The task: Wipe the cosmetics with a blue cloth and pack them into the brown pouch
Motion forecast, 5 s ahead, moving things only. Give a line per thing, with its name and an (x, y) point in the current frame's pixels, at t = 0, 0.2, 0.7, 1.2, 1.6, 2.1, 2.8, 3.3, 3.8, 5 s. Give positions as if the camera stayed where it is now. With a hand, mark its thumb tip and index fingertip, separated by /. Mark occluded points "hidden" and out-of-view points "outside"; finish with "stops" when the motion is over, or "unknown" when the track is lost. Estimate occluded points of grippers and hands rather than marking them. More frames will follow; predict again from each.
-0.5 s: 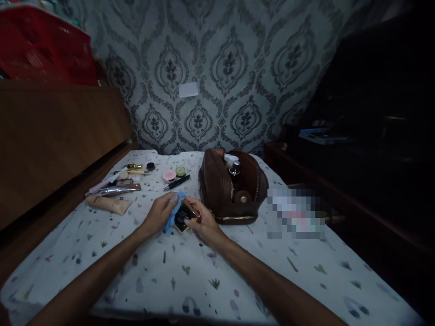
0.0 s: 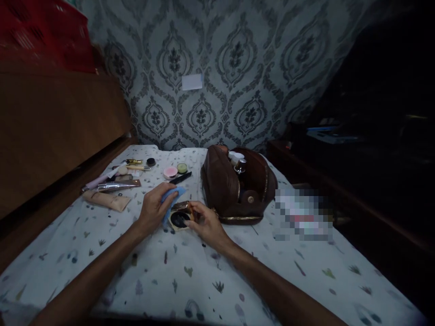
square gold compact: (182, 216) (185, 218) (183, 216) (180, 213) (179, 212) (184, 220) (178, 220) (179, 219) (189, 225) (179, 218)
blue cloth: (172, 199) (182, 205) (177, 208) (165, 209) (161, 214) (177, 213) (169, 207) (158, 219) (180, 219) (159, 209)
left hand: (177, 192)/(179, 193) (184, 206)/(191, 202) (171, 211)/(182, 206) (160, 214)/(169, 208) (160, 211)/(166, 207) (173, 213)/(180, 207) (164, 211)/(171, 205) (164, 211)/(169, 209) (183, 222)/(192, 216) (161, 208)/(167, 202)
right hand: (184, 221)/(184, 207) (184, 222)/(184, 210) (186, 219)/(187, 207) (183, 224)/(184, 212) (186, 219)/(185, 211) (181, 226)/(179, 218) (180, 232)/(180, 225) (185, 221)/(183, 213) (180, 230)/(181, 222) (183, 224)/(182, 217)

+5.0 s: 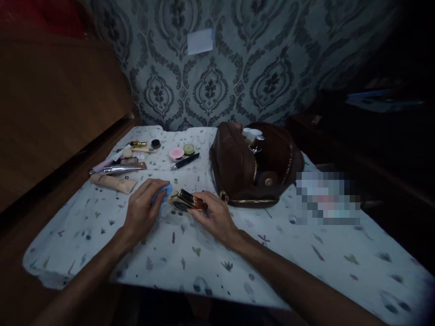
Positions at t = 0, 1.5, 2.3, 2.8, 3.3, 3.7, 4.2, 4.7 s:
square gold compact: (186, 201) (191, 192) (183, 195) (190, 198) (193, 202) (185, 196) (192, 202) (193, 206)
blue cloth: (164, 192) (169, 195) (195, 194) (181, 188) (188, 193) (197, 197) (185, 188) (187, 191)
left hand: (166, 192)/(173, 185) (175, 186)/(178, 184) (196, 208)/(206, 201) (179, 192)/(185, 185) (181, 194)/(189, 188) (197, 211)/(207, 204) (181, 196)/(190, 187) (185, 203)/(196, 192)
right hand: (191, 208)/(190, 200) (200, 195)/(198, 181) (194, 205)/(192, 202) (194, 204)/(192, 197) (189, 207)/(188, 194) (196, 206)/(197, 208) (192, 201)/(198, 204) (201, 190)/(194, 203)

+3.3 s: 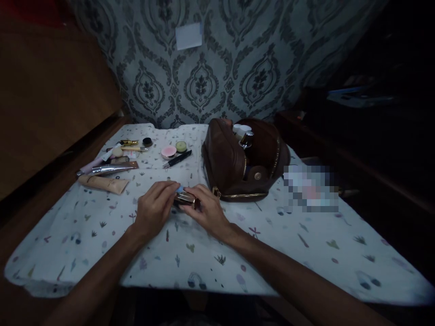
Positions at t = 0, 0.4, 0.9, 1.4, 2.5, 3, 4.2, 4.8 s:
square gold compact: (186, 199) (178, 193) (184, 199) (186, 203) (179, 203) (182, 198) (184, 190) (185, 190)
blue cloth: (179, 190) (189, 194) (177, 186) (179, 188) (175, 187) (169, 198) (166, 192) (165, 191)
left hand: (173, 191)/(180, 185) (189, 208)/(199, 200) (173, 193)/(182, 184) (177, 200)/(188, 189) (168, 195)/(180, 188) (162, 204)/(173, 198) (165, 198)/(170, 190) (166, 199)/(171, 181)
right hand: (182, 204)/(180, 191) (188, 203)/(190, 204) (184, 198)/(190, 200) (193, 187)/(187, 200) (184, 194)/(179, 194) (188, 190)/(187, 197) (188, 196)/(191, 180) (184, 201)/(189, 178)

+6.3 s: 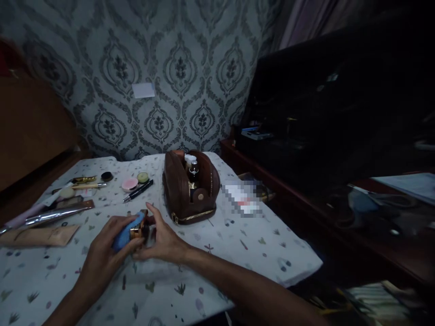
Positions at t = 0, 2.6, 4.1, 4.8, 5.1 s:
square gold compact: (143, 230) (196, 178) stops
blue cloth: (128, 232) (122, 246) stops
right hand: (129, 269)/(144, 204) (206, 182)/(197, 174) (205, 187)/(200, 176) (207, 187)/(197, 175) (206, 182)/(198, 177)

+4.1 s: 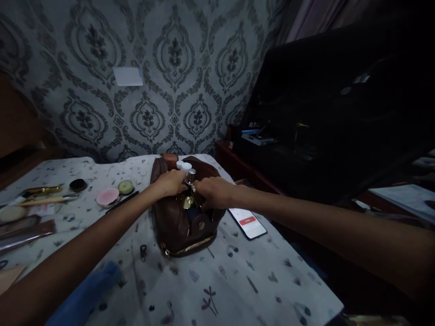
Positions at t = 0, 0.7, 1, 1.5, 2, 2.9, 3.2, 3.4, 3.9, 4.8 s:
brown leather pouch: (186, 210) (186, 210) (186, 210) (186, 210) (186, 210) (186, 204) (187, 200) (186, 200) (185, 205) (185, 205)
left hand: (184, 188)/(182, 186) (182, 190)/(182, 185) (177, 189)/(180, 189) (178, 188)/(179, 186) (178, 189)/(179, 187) (191, 223)/(192, 222) (184, 225)/(194, 223) (185, 219)/(192, 222) (192, 221)/(189, 218) (193, 214)/(202, 210)
right hand: (203, 209)/(197, 192) (205, 210)/(193, 190) (205, 201)/(193, 192) (204, 199)/(194, 194) (205, 199)/(196, 195) (223, 214)/(217, 219) (219, 222)/(210, 218) (217, 220)/(208, 215) (218, 228)/(219, 225) (217, 228)/(222, 227)

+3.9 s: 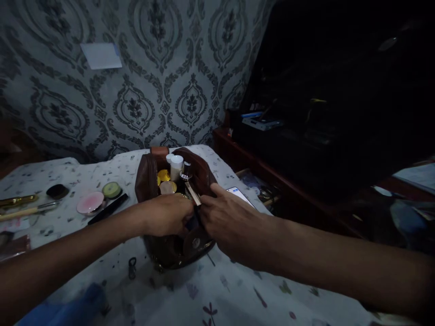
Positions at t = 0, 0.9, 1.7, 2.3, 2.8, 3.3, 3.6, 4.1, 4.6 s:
brown leather pouch: (177, 210) (177, 209) (178, 208) (177, 209) (176, 208) (174, 220) (175, 213) stops
black cosmetic tube: (109, 209) (109, 209) (109, 209) (109, 209) (109, 209) (115, 203) (114, 208) (111, 218) (104, 236)
left hand: (184, 232)/(180, 230) (186, 222)/(197, 215) (189, 230)/(177, 237) (185, 229)/(173, 235) (183, 229)/(186, 214) (110, 217)/(113, 204) (102, 223)/(107, 207) (95, 226)/(99, 218) (87, 250)/(102, 243)
right hand: (217, 238)/(218, 235) (216, 237)/(223, 235) (223, 238)/(223, 244) (216, 232)/(219, 239) (210, 239)/(202, 228) (168, 272)/(165, 236) (165, 259)/(176, 233) (74, 317)/(73, 298) (77, 270)/(100, 241)

